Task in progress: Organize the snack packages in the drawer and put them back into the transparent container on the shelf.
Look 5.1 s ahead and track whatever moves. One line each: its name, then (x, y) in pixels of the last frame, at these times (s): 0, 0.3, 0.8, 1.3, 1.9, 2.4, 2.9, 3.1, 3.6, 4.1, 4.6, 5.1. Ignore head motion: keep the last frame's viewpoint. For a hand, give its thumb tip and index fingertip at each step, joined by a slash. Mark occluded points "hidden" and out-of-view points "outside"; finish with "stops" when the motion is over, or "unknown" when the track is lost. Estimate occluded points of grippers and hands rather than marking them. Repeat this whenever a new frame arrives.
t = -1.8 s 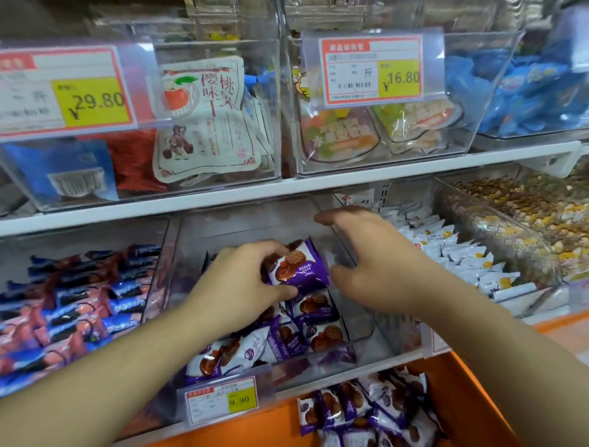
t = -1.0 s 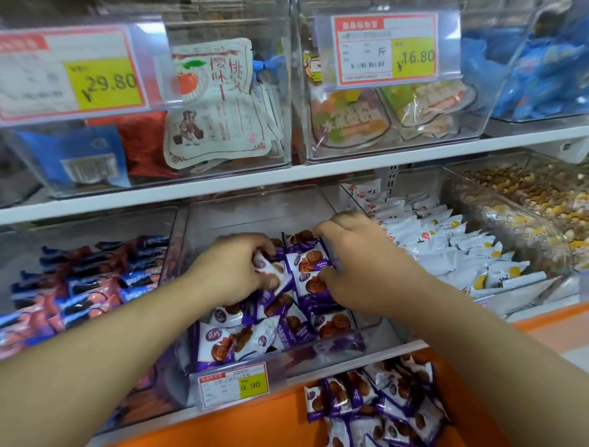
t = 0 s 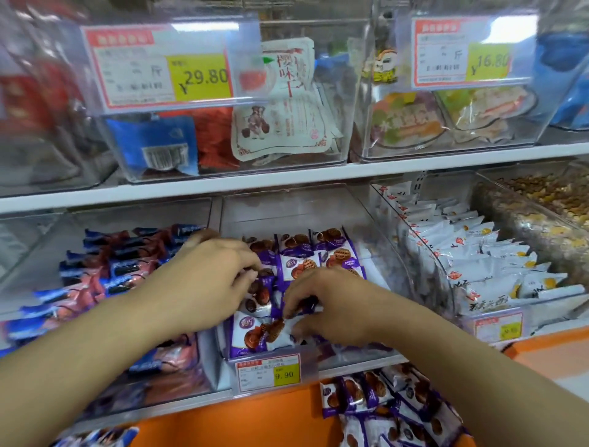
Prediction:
purple and white cookie packet: (282, 333) (292, 295) (289, 293) hidden hidden hidden hidden hidden hidden hidden hidden hidden
purple and white cookie packet: (248, 335) (248, 335) (248, 335) (248, 335) (250, 334) (257, 293) stops
purple and white cookie packet: hidden hidden hidden hidden hidden (299, 331) (302, 329) (273, 317) (296, 291) (300, 298) (306, 298) (306, 298)
bunch of purple and white cookie packets: hidden hidden hidden hidden hidden hidden hidden hidden hidden hidden outside (382, 394)
left hand: (258, 268)/(263, 267) (248, 272)/(257, 273) (228, 261)/(244, 235) (229, 259)/(247, 246) (229, 263)/(247, 257) (232, 261)/(249, 257) (232, 266)/(247, 264) (233, 266)/(247, 264) (233, 266)/(245, 264) (236, 265)/(246, 264) (292, 444)/(306, 410) (369, 431)/(359, 376)
right hand: (289, 327)/(283, 315) (301, 288)/(310, 282) (288, 282)/(278, 269) (255, 284)/(251, 256) (257, 348)/(243, 313) (257, 293)/(250, 269) (325, 323)/(279, 315) (285, 330)/(271, 299) (294, 310)/(269, 279) (303, 307)/(293, 286) outside/(344, 425) (404, 430)/(387, 363)

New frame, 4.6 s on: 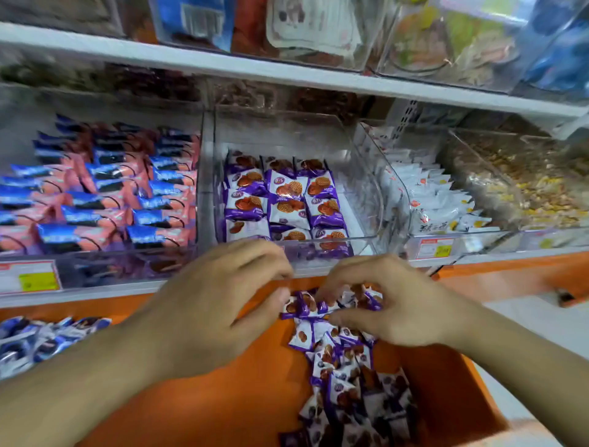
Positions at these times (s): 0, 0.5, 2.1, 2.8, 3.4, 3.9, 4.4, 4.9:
bunch of purple and white cookie packets: (329, 339) (334, 304) (292, 156) hidden hidden hidden hidden hidden
purple and white cookie packet: hidden hidden hidden (294, 167) (294, 226) (294, 229) (293, 232) (292, 235)
purple and white cookie packet: hidden hidden hidden (357, 162) (367, 180) (344, 205) (342, 233) (343, 235)
left hand: (288, 288)/(295, 277) (319, 329)/(317, 291) (280, 181)/(285, 144) (301, 161)/(299, 161) (300, 224)/(296, 211) (349, 214)/(343, 192) (334, 240)/(337, 224) (327, 192)/(330, 168)
right hand: (329, 315)/(318, 295) (346, 329)/(341, 284) (299, 183)/(294, 145) (357, 189)/(347, 142) (347, 190)/(348, 159) (367, 174)/(361, 157) (367, 185)/(362, 170) (370, 182)/(362, 169)

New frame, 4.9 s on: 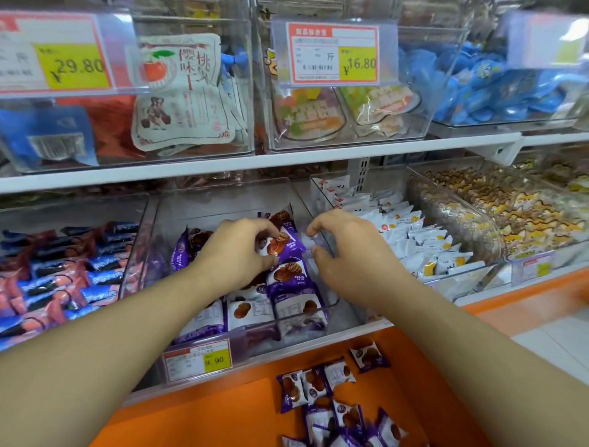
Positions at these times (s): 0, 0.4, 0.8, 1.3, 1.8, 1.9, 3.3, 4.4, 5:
purple and white cookie packet: (281, 246) (296, 295) stops
purple and white cookie packet: hidden hidden hidden (236, 263) (262, 235) (270, 236) (201, 256) (204, 263) (202, 263)
left hand: (279, 259)/(280, 232) (302, 282)/(305, 263) (276, 235)/(283, 215) (253, 280)/(241, 242) (253, 226)/(265, 226) (254, 227)/(265, 222) (131, 262)/(155, 229) stops
right hand: (317, 244)/(307, 231) (317, 245)/(307, 231) (329, 248)/(314, 227) (327, 248)/(313, 224) (272, 257)/(276, 209) (279, 248)/(279, 218) (178, 270)/(189, 252) (206, 264)/(196, 236) (198, 240)/(189, 223)

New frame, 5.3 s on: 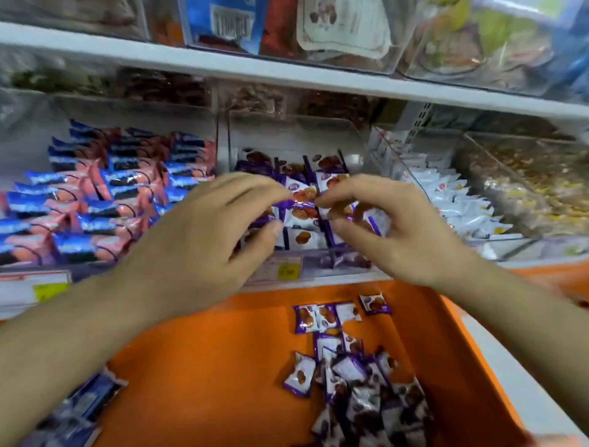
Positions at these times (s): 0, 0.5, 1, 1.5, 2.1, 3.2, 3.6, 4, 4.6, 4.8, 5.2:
bunch of purple and white cookie packets: (333, 364) (333, 364) (345, 374) (331, 368) (353, 251) (342, 184) (346, 186) (312, 196) (301, 203) (300, 204) (292, 211)
left hand: (279, 222)/(291, 193) (340, 401)/(324, 342) (352, 415)/(344, 365) (312, 399)/(318, 379) (312, 295)/(317, 260) (337, 176)/(335, 172) (336, 191)/(321, 164) (294, 199)/(291, 146) (255, 199)/(250, 161) (256, 202)/(250, 146) (260, 202)/(253, 146)
right hand: (334, 220)/(319, 201) (357, 394)/(338, 327) (361, 395)/(343, 351) (354, 378)/(334, 349) (377, 270)/(368, 217) (323, 217)/(336, 168) (328, 213)/(342, 171) (320, 186)/(326, 162) (300, 169)/(290, 152) (331, 215)/(308, 194) (267, 178)/(265, 158)

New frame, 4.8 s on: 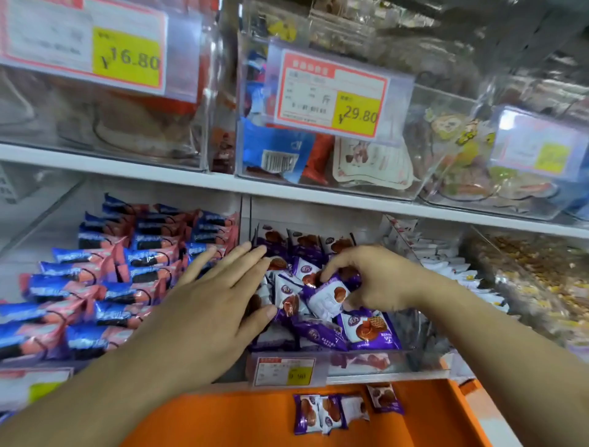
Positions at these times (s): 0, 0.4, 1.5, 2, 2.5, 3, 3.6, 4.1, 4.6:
right hand: (345, 306)/(323, 282) (282, 262)/(282, 241) (314, 279)/(310, 268) (353, 308)/(354, 282) (368, 302)/(357, 289) (332, 291)/(331, 285) (314, 316)/(314, 290) (310, 307)/(318, 280) (273, 322)/(264, 263)

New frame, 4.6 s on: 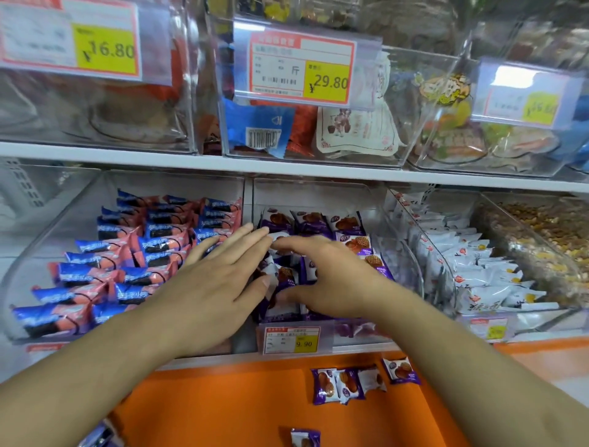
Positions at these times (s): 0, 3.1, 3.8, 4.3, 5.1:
purple and white cookie packet: hidden (295, 270) (295, 239) (266, 252) (225, 268)
bunch of purple and white cookie packets: hidden (407, 280) (351, 232) (321, 260) (307, 256)
left hand: (271, 274)/(274, 223) (311, 304)/(294, 265) (306, 255)/(293, 230) (265, 269)/(260, 234) (226, 287)/(221, 242)
right hand: (277, 295)/(266, 242) (399, 303)/(405, 291) (347, 247)/(371, 263) (333, 274)/(320, 229) (280, 294)/(281, 291)

